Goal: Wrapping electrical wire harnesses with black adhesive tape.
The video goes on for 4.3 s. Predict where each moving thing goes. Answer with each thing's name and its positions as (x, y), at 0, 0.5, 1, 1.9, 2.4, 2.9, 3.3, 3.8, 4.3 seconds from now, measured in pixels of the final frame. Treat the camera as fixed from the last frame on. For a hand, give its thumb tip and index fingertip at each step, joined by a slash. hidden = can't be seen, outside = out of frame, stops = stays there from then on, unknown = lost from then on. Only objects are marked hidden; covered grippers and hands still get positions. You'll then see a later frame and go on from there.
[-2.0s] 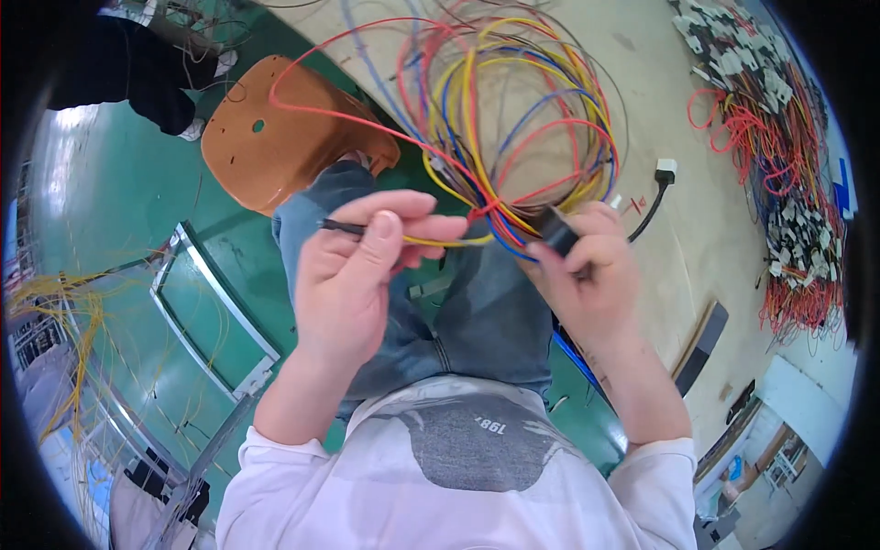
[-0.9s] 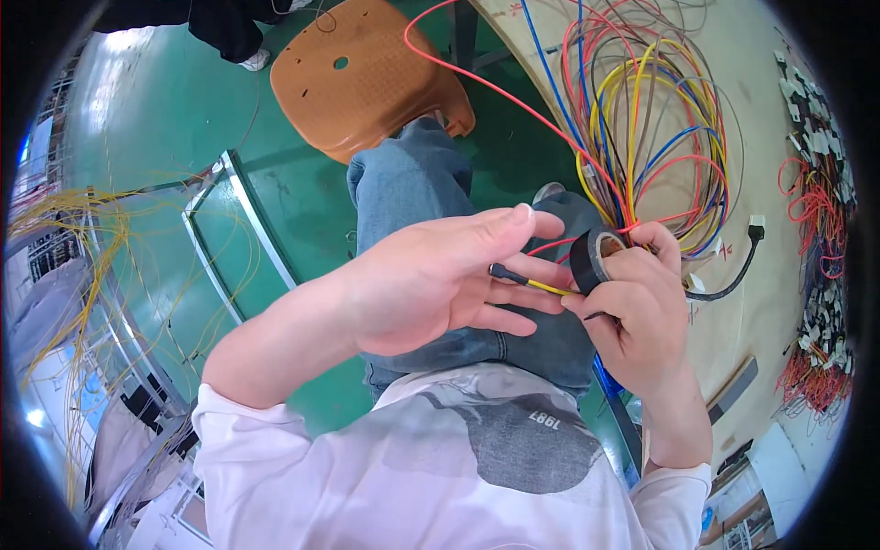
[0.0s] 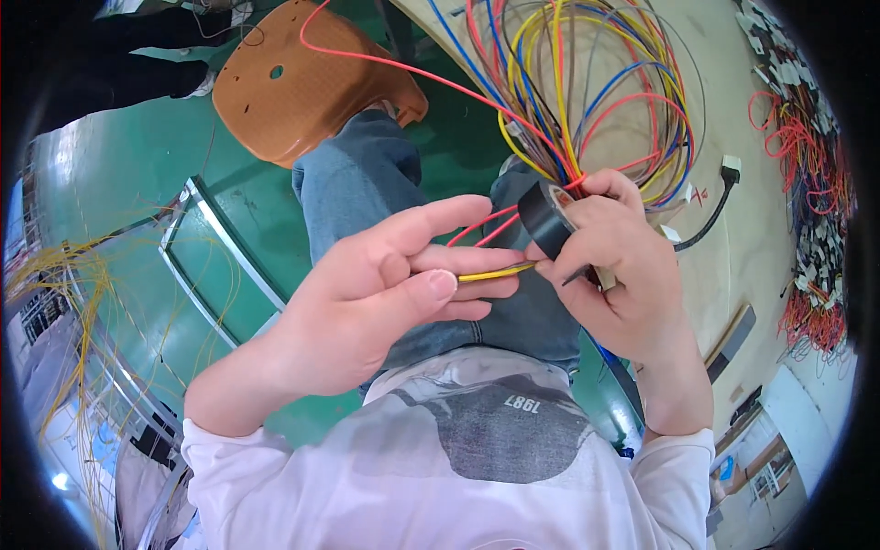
black tape roll: (547, 217) (553, 211) (555, 215) (549, 214) (554, 211) (539, 303) (527, 292) (517, 284) (507, 253)
coiled multicolored wire harness: (588, 103) (594, 110) (597, 110) (597, 110) (605, 110) (595, 127) (594, 132) (589, 135) (585, 129)
left hand: (457, 275)/(478, 202) (459, 267)/(469, 199) (448, 245)/(453, 181) (460, 259)/(482, 191) (505, 281)/(510, 263) (504, 280)/(505, 275) (507, 286)/(511, 280) (508, 271)/(506, 276) (494, 289)/(518, 262)
right hand: (560, 268)/(557, 270) (550, 268)/(550, 268) (535, 270)/(558, 283) (561, 270)/(565, 268) (565, 277)/(564, 276) (549, 293)/(534, 269) (534, 285)/(529, 254) (533, 270)/(549, 210) (549, 238)/(554, 197)

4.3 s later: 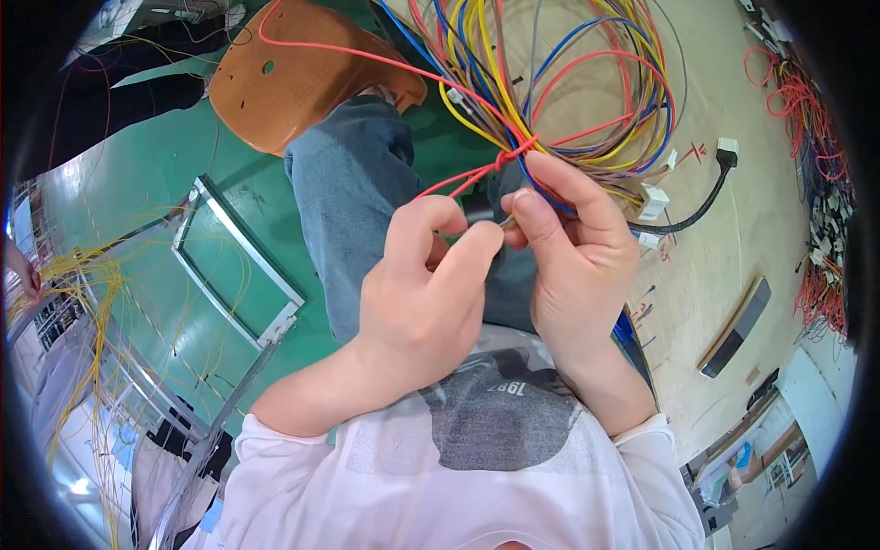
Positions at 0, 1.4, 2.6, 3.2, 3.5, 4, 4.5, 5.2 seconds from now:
black tape roll: (474, 216) (556, 294) (748, 303) (734, 150) (751, 185) stops
coiled multicolored wire harness: (553, 85) (539, 67) (529, 62) (509, 51) (508, 48) (507, 51) (505, 54) (523, 53)
left hand: (473, 258)/(490, 227) (527, 243)/(544, 260) (491, 262)/(468, 265) (415, 210)/(397, 212) (403, 200)/(389, 197) (365, 191)/(359, 177) (378, 189)/(358, 170) (452, 157)/(501, 115)
right hand: (524, 201)/(528, 159) (541, 309)/(565, 262) (748, 274)/(742, 286) (730, 155)/(751, 129) (526, 251)/(546, 228) (496, 224)/(512, 214) (498, 215)/(508, 204) (566, 226)/(569, 211)

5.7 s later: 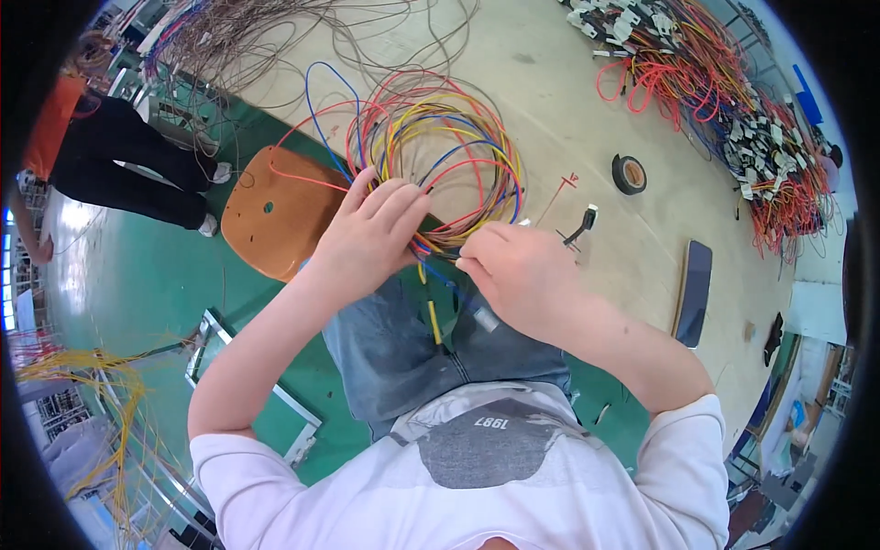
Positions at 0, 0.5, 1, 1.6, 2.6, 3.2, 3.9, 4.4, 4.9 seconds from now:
coiled multicolored wire harness: (437, 165) (440, 173) (682, 12) (660, 20) hidden hidden hidden hidden hidden
left hand: (406, 250)/(420, 216) (417, 264)/(422, 247) (636, 154)/(631, 59) (495, 263)/(485, 225) (126, 246)/(112, 247) (149, 284)/(138, 285) unknown
right hand: (467, 265)/(478, 262) (442, 276)/(436, 260) outside/(645, 18) (689, 39)/(698, 40) (632, 93)/(609, 66) (518, 239)/(523, 213) (524, 228)/(528, 206) stops

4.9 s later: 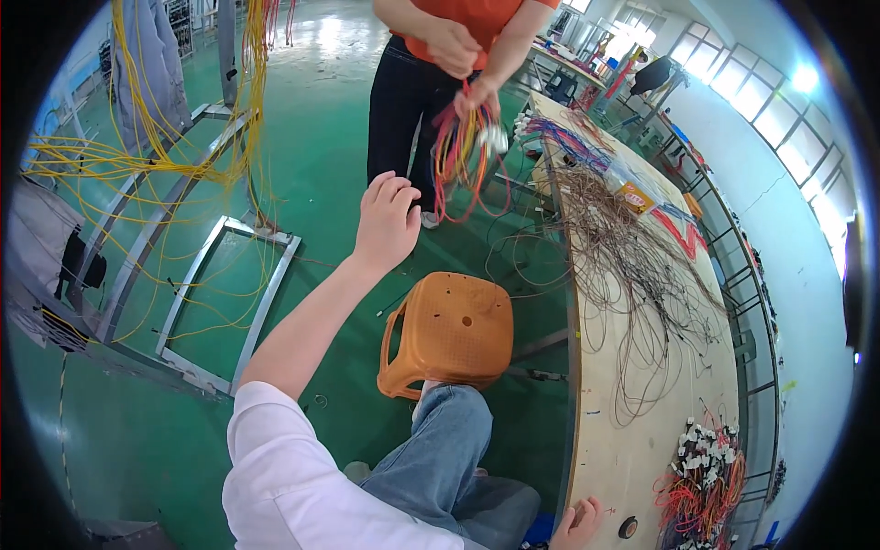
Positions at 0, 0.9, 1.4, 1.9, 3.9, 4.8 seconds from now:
coiled multicolored wire harness: (467, 154) (443, 242) (515, 366) hidden (609, 522) (602, 509)
left hand: (415, 209)/(416, 197) (447, 195)/(456, 184) (579, 330)/(587, 317) (598, 474)/(613, 455) outside (574, 535)/(591, 513)
right hand: (577, 510)/(585, 504) (573, 515)/(582, 507) (544, 544)/(562, 537) outside outside outside

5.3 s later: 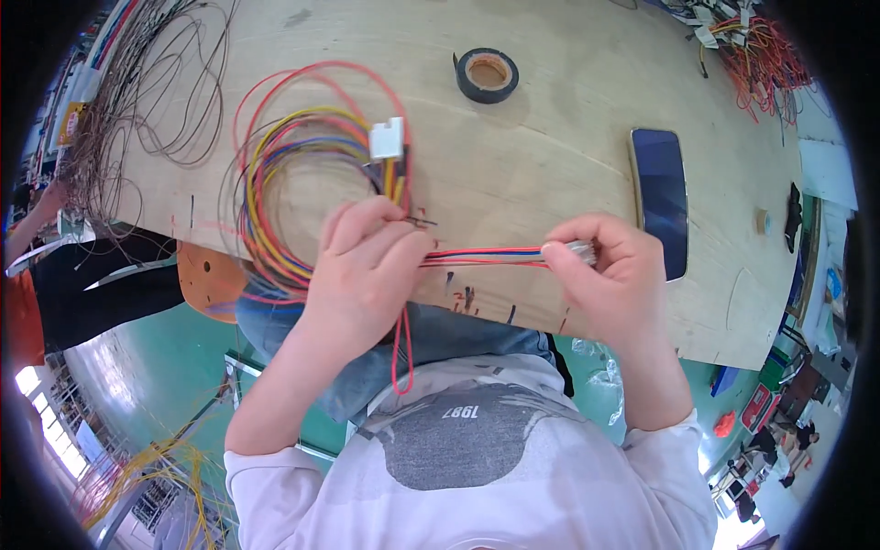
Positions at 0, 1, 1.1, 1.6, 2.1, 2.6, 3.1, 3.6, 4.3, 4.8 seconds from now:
black tape roll: (487, 76) (527, 119) (553, 210) (583, 277) (608, 291) (556, 265) stops
coiled multicolored wire harness: (325, 192) (330, 188) (328, 190) (335, 193) (335, 193) (345, 176) (350, 172) stops
left hand: (422, 275)/(429, 247) (487, 300)/(504, 217) (473, 274)/(458, 188) (542, 305)/(550, 256) (548, 290)/(544, 276) (513, 194)/(500, 195) (509, 194)/(500, 190) (507, 194)/(496, 192) (506, 185)/(499, 187) (508, 183)/(499, 182)
right hand: (545, 253)/(547, 249) (517, 180)/(523, 145) (535, 273)/(538, 224) (561, 331)/(575, 298) (582, 297)/(588, 280) (538, 227)/(546, 253) stops

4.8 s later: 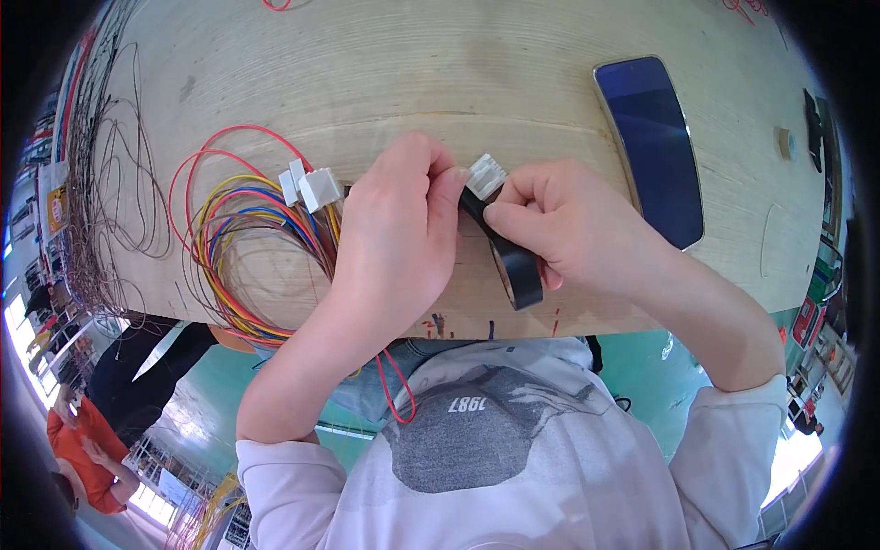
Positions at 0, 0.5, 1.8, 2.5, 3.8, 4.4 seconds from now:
left hand: (451, 179)/(438, 182) (453, 179)/(440, 182) (454, 177)/(440, 179) (464, 180)/(447, 176) (462, 160)/(453, 165) (474, 157)/(466, 154)
right hand: (500, 216)/(520, 245) (498, 213)/(517, 246) (500, 211)/(519, 242) (501, 213)/(523, 243) (506, 202)/(524, 232) (510, 200)/(525, 232)

